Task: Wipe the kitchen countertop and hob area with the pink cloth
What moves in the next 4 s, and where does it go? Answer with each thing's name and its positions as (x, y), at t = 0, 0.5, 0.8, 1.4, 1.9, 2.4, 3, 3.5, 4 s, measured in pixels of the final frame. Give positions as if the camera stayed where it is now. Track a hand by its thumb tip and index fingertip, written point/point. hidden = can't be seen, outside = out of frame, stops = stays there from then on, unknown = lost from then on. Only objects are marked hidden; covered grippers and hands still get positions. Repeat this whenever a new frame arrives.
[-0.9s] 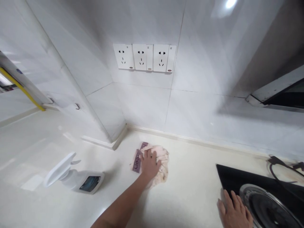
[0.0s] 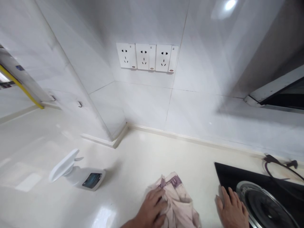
pink cloth with purple band: (175, 203) (170, 208) (170, 208) (170, 208) (170, 208) (169, 202) (198, 159) (211, 214) (220, 212)
left hand: (163, 215)/(167, 204) (131, 186)/(132, 176) (131, 186)/(132, 176) (134, 186)/(133, 174) stops
right hand: (218, 199)/(223, 189) (218, 199)/(223, 189) (218, 199)/(223, 189) (218, 199)/(222, 188) (223, 200)/(222, 190) outside/(157, 208) (188, 167)/(191, 160) outside/(210, 226) (217, 218)/(217, 207)

